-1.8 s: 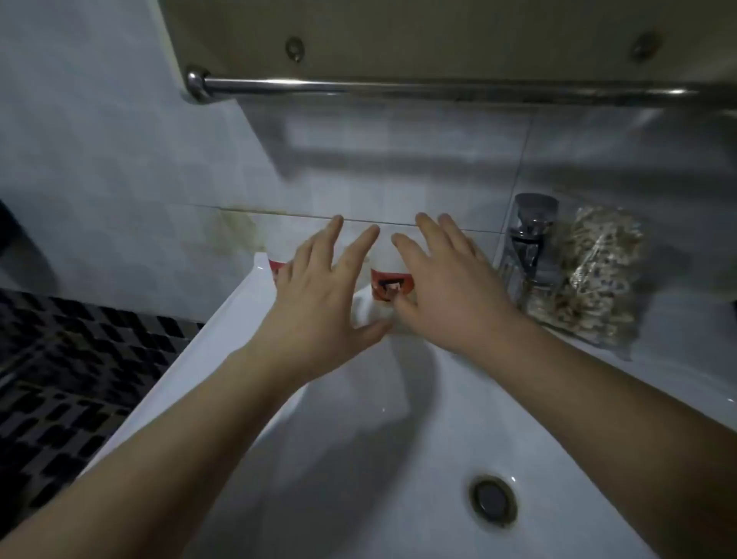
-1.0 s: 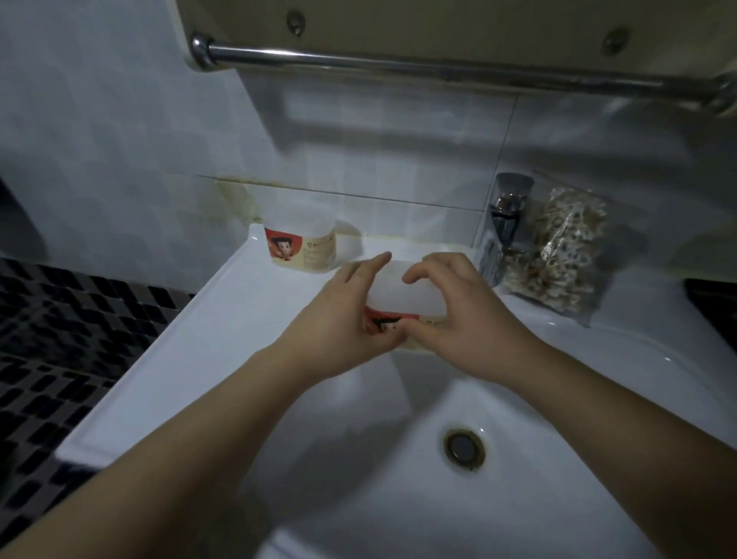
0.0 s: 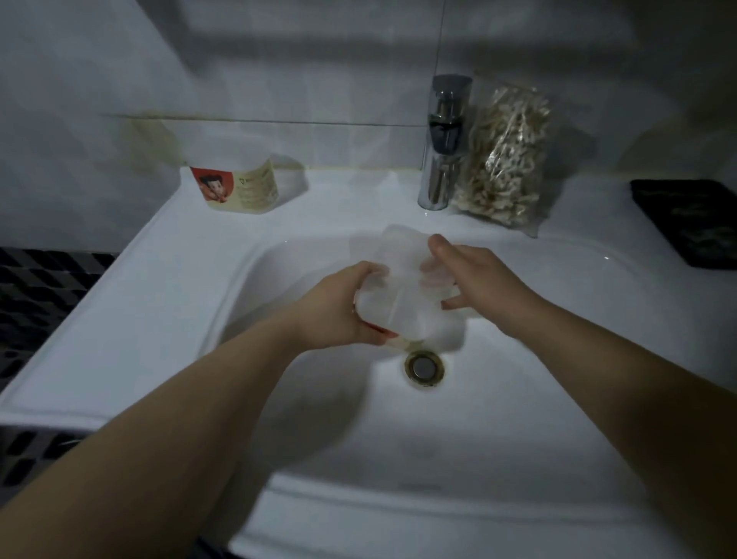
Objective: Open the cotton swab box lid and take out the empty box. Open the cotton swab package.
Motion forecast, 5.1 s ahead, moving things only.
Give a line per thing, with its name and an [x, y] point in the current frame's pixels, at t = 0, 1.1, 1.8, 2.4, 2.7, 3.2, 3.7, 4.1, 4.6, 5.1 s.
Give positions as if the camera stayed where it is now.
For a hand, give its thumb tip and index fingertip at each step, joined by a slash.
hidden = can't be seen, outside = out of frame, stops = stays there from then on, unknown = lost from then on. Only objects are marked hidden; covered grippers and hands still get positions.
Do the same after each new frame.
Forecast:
translucent swab box with red and yellow label: [401, 313] [406, 350] [421, 364] stops
clear plastic bag of cotton swabs: [506, 157] [506, 157] [506, 157] [516, 154] [538, 164] [558, 225] [515, 323] [520, 349] [521, 356] [521, 356]
left hand: [391, 340]/[386, 268] [392, 373]/[396, 303] [421, 295]/[420, 244] [515, 220]/[522, 154] [525, 238]/[522, 158] [514, 236]/[495, 194] [476, 257]/[470, 286] [483, 303]/[485, 310] [486, 299]/[490, 308] [496, 307]/[492, 313]
right hand: [432, 236]/[422, 268] [424, 296]/[430, 316] [504, 206]/[519, 242] [507, 195]/[532, 160] [531, 170]/[550, 174] [560, 239]/[595, 190] [526, 359]/[531, 280] [528, 326]/[515, 286] [516, 311]/[499, 296] [512, 312]/[490, 300]

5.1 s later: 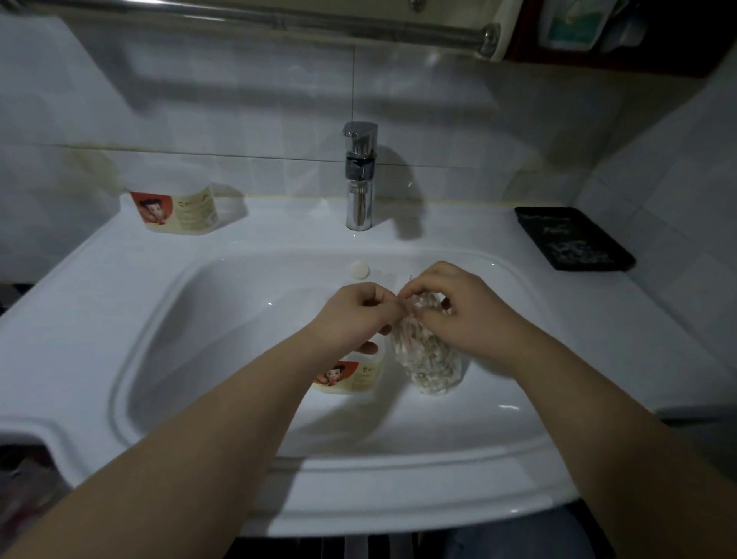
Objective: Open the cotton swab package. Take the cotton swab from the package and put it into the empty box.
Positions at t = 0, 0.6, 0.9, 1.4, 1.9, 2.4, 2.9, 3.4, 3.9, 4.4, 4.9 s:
clear plastic bag of cotton swabs: [427, 345] [428, 347] [426, 347] [422, 338] [419, 335] [408, 332] [403, 334] stops
bunch of wooden cotton swabs: hidden hidden hidden hidden hidden hidden hidden hidden [408, 273] [392, 264] [370, 260]
left hand: [403, 303]/[401, 308] [414, 311]/[407, 326] [418, 309]/[400, 331] [398, 290]/[393, 302] [390, 293]/[377, 287] [375, 278]/[383, 276] [373, 281]/[390, 269] [371, 271]/[385, 252] [390, 273]/[405, 266] [400, 264]/[408, 282] [372, 254]/[390, 266]
right hand: [416, 307]/[397, 296] [413, 290]/[424, 301] [421, 305]/[427, 313] [436, 286]/[447, 298] [429, 267]/[443, 277] [439, 276]/[447, 259] [384, 304]/[394, 286] [389, 282]/[388, 285] [411, 254]/[402, 248] [394, 253]/[385, 243] [390, 281]/[395, 278]

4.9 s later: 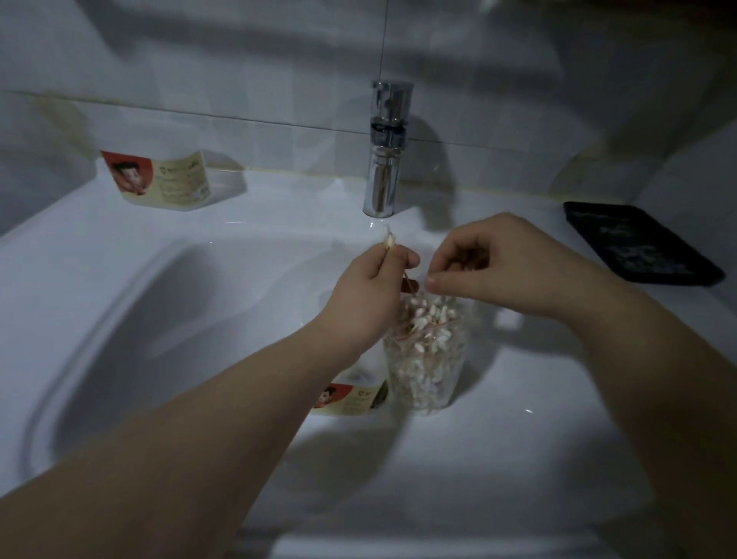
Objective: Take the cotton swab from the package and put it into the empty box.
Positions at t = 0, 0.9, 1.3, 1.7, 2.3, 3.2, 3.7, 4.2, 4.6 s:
bunch of wooden cotton swabs: [395, 254] [381, 245] [395, 247] [380, 237] [376, 232] [384, 245] [381, 244] [390, 248] [411, 258]
left hand: [398, 245]/[420, 263] [376, 233]/[396, 233] [397, 241]/[424, 243] [382, 248]/[407, 230] [387, 239]/[407, 250] [390, 244]/[412, 263] [385, 244]/[406, 259] [395, 242]/[413, 264] [416, 251]/[427, 275]
right hand: [421, 282]/[428, 278] [426, 246]/[426, 260] [415, 244]/[419, 260] [419, 307]/[406, 304] [414, 295]/[414, 302] [407, 292]/[422, 286] [412, 310]/[416, 301] [422, 266]/[430, 260] [423, 265]/[427, 257]

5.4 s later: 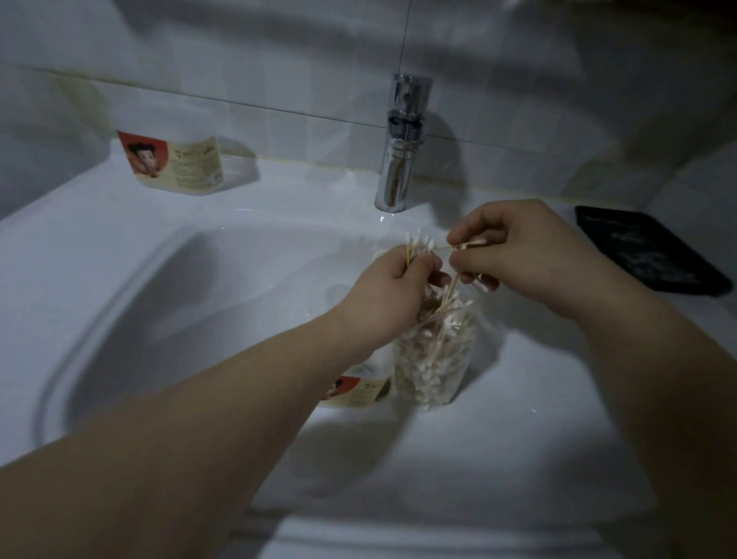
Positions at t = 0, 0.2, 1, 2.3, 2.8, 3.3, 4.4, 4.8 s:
bunch of wooden cotton swabs: [416, 252] [412, 248] [404, 243] [412, 248] [392, 234] [354, 230] [405, 252] [412, 252]
left hand: [430, 251]/[442, 266] [421, 243]/[434, 258] [414, 239]/[431, 250] [429, 245]/[445, 266] [402, 238]/[418, 227] [366, 227]/[375, 211] [408, 237]/[419, 269] [439, 224]/[438, 268]
right hand: [453, 259]/[452, 245] [451, 263]/[456, 253] [432, 263]/[431, 255] [438, 236]/[430, 219] [414, 314]/[418, 295] [426, 304]/[436, 305] [440, 293]/[464, 294] [436, 256]/[455, 270]

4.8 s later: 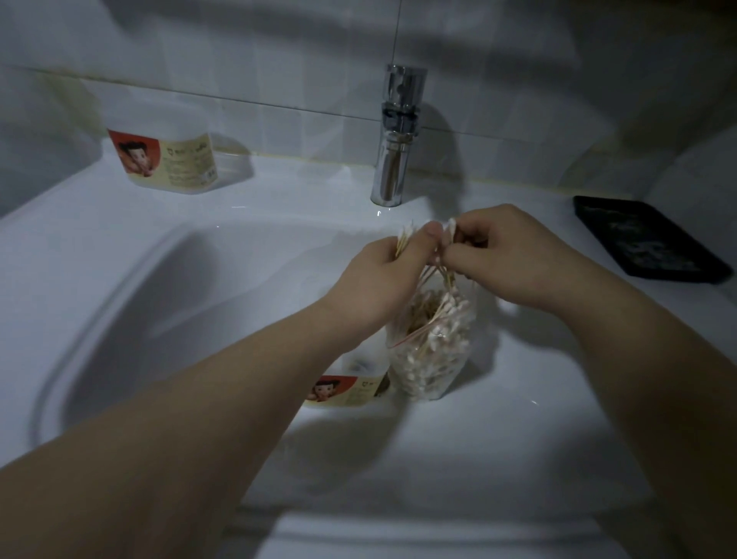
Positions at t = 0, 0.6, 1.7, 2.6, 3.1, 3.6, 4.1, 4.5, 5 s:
bunch of wooden cotton swabs: [409, 246] [415, 246] [402, 230] [372, 206] [391, 233] [396, 231] [402, 240] stops
left hand: [435, 217]/[435, 262] [436, 241]/[428, 270] [421, 245]/[420, 250] [387, 174]/[408, 189] [407, 211]/[421, 220] [414, 216]/[432, 233] [429, 233]/[446, 253] [438, 241]/[450, 257] [434, 251]/[460, 251]
right hand: [433, 249]/[452, 263] [444, 240]/[456, 262] [436, 227]/[435, 219] [396, 291]/[411, 163] [394, 303]/[395, 167] [402, 284]/[391, 189] [398, 304]/[389, 193] [411, 295]/[393, 193] [407, 308]/[389, 193]

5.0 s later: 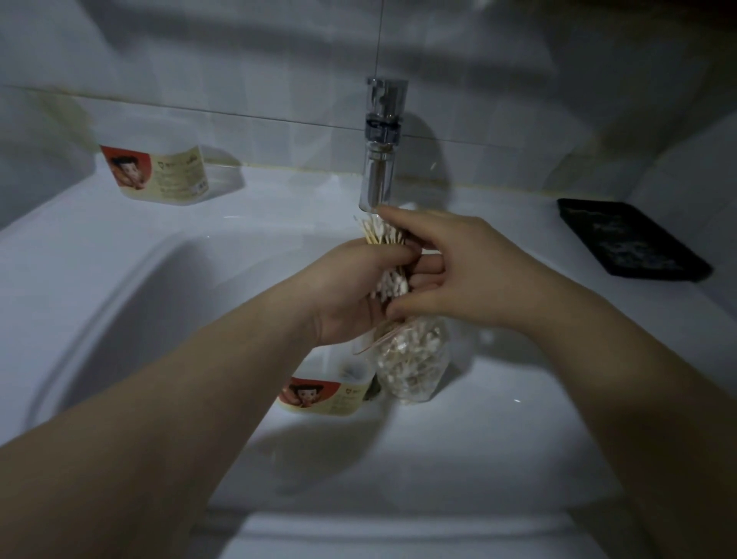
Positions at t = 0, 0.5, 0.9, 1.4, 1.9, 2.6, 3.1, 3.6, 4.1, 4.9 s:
bunch of wooden cotton swabs: [387, 249] [392, 252] [360, 236] [349, 230] [371, 241] [395, 256] [389, 249] [374, 231] [352, 221] [376, 234]
left hand: [417, 256]/[442, 256] [428, 275]/[450, 275] [390, 231]/[393, 236] [380, 234]/[378, 236] [394, 242]/[407, 244] [414, 259]/[431, 267] [405, 242]/[415, 270] [399, 219]/[407, 229] [368, 202]/[386, 194] [418, 227]/[422, 249]
right hand: [392, 312]/[372, 201] [381, 318]/[363, 204] [385, 294]/[381, 196] [403, 321]/[392, 305] [418, 282]/[419, 285] [430, 239]/[430, 237] [437, 251]/[435, 231] [419, 272]/[415, 257] [407, 275]/[414, 283] [414, 254]/[404, 225]

